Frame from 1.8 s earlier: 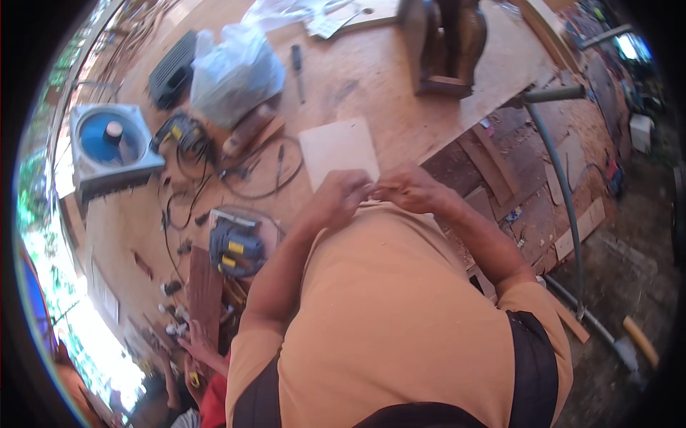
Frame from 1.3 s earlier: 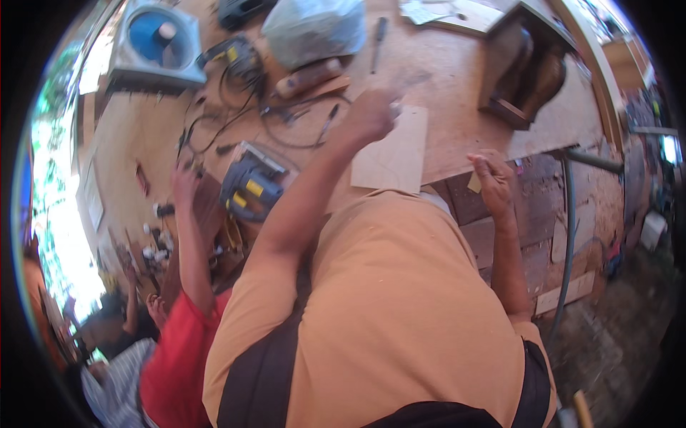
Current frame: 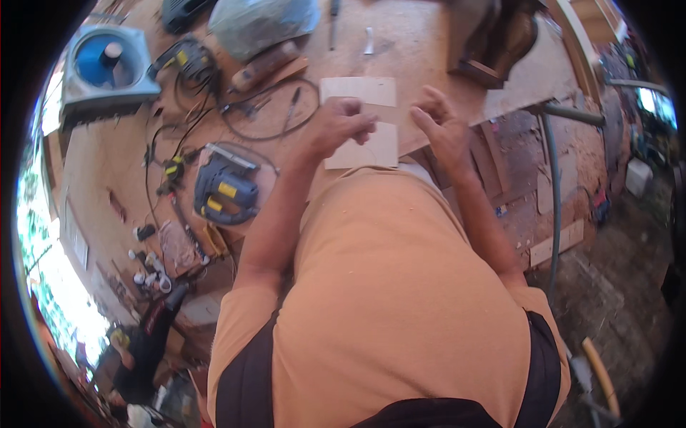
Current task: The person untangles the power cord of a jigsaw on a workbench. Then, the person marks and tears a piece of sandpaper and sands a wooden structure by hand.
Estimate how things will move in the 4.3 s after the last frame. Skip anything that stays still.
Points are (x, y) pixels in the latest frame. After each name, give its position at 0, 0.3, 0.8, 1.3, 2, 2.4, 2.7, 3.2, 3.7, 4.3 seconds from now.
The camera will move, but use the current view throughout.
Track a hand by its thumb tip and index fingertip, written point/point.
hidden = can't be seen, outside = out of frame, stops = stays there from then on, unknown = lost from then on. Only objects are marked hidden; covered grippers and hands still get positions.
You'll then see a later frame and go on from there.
tan rectangular sandpaper strip: (390, 114) (394, 106) (392, 125) (420, 119) (425, 93) (424, 91) (424, 84) (444, 76) (401, 72) (372, 81)
black sandpaper sheet with round cutouts: outside outside outside outside outside outside outside outside (373, 63) (356, 88)
left hand: (378, 118)/(373, 126) (393, 122)/(386, 120) (363, 99)/(361, 99) (353, 122)/(349, 122) (355, 56)/(349, 22) (364, 1)/outside outside outside (338, 55)/(357, 60) (371, 110)/(372, 91)
right hand: (422, 105)/(416, 99) (403, 115)/(400, 120) (399, 119)/(397, 126) (420, 120)/(422, 121) (426, 86)/(430, 88) (426, 87)/(429, 90) (426, 87)/(429, 89) (446, 76)/(443, 79) (409, 72)/(403, 69) (379, 78)/(380, 68)

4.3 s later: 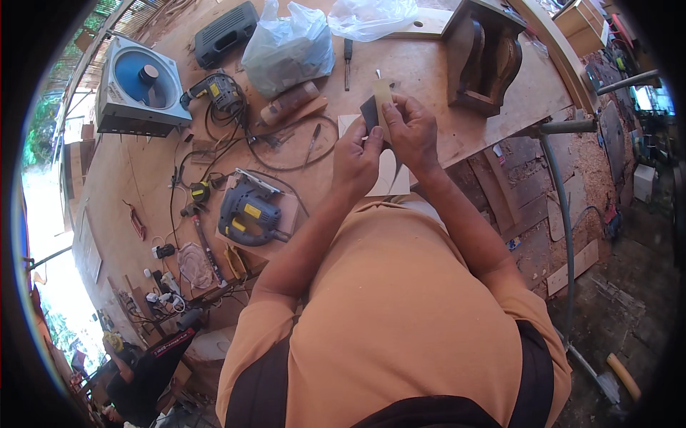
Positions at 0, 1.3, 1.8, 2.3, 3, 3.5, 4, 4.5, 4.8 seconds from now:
tan rectangular sandpaper strip: (383, 109) (382, 109) (381, 89) (383, 104) (386, 110) (374, 100) (373, 93) (372, 91) (379, 94)
black sandpaper sheet with round cutouts: (370, 112) (350, 100) (363, 97) (367, 74) (326, 76) (332, 66) (330, 59) (325, 69) (335, 67)
left hand: (382, 132)/(383, 117) (333, 84)/(349, 82) (361, 120)/(365, 130) (344, 109)/(344, 98) (347, 102)/(358, 97) (355, 101)/(372, 85) (361, 100)/(373, 85) (370, 110)/(375, 96) (366, 111)/(376, 104)
right hand: (388, 105)/(388, 98) (383, 109)/(388, 84) (383, 86)/(388, 65) (390, 95)/(387, 97) (383, 97)/(382, 105) (381, 91)/(381, 97) (382, 85)/(383, 81) (381, 82)/(384, 86) (386, 81)/(388, 85)

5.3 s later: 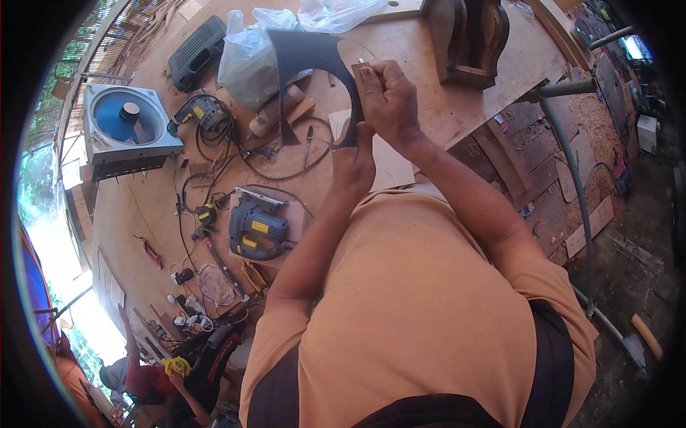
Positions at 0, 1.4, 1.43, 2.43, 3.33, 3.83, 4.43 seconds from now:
tan rectangular sandpaper strip: (360, 86) (370, 62) (371, 60) (427, 71) (470, 94) (495, 108) (506, 67)
black sandpaper sheet with round cutouts: (318, 81) (323, 35) (326, 36) (349, 58) (361, 15) stops
pen with black cap: (308, 146) (308, 146) (308, 146) hidden (311, 139) (312, 139) (292, 150)
left hand: (361, 119)/(368, 113) (361, 69)/(372, 73) (365, 73)/(375, 76) (367, 87)/(366, 92) (312, 146)/(307, 147) (313, 146)/(307, 145) (300, 152)/(298, 155)
right hand: (366, 72)/(369, 78) (378, 59)/(380, 64) (379, 57)/(380, 62) (423, 63)/(426, 66) (468, 94)/(466, 88) (494, 105)/(494, 102) (505, 68)/(504, 61)

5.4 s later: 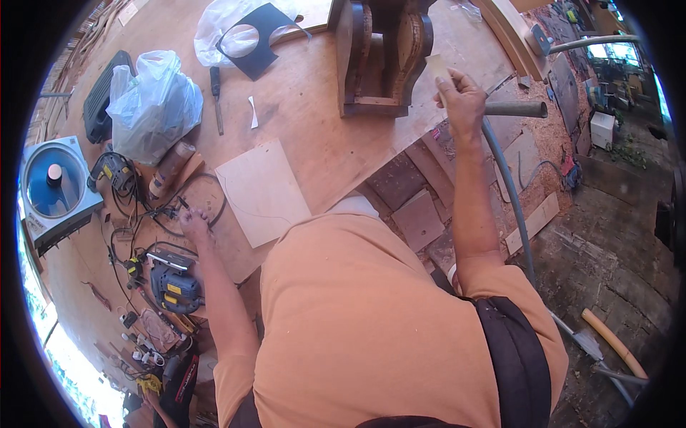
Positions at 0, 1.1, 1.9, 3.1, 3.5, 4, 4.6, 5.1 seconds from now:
tan rectangular sandpaper strip: (441, 78) (295, 158) (271, 181) (277, 183) (277, 183) (277, 183) hidden hidden
small white tapered sandpaper scrap: (253, 112) (253, 112) (253, 112) (252, 108) (258, 121) (262, 122) (233, 197) (282, 180)
pen with black cap: (185, 208) (230, 222) (223, 228) (220, 256) (215, 251) (215, 251) (218, 203) (250, 181)
left hand: (194, 208)/(194, 210) (237, 225)/(238, 230) (231, 229)/(239, 232) (229, 252)/(230, 254) (224, 246)/(227, 249) (224, 247)/(227, 250) (235, 207)/(235, 204) (271, 187)/(276, 189)
right hand: (441, 77)/(443, 70) (302, 154)/(296, 148) (276, 178)/(274, 173) (258, 117)/(253, 114) (264, 120)/(264, 113) (271, 124)/(270, 120) (248, 191)/(252, 187) (289, 171)/(293, 164)

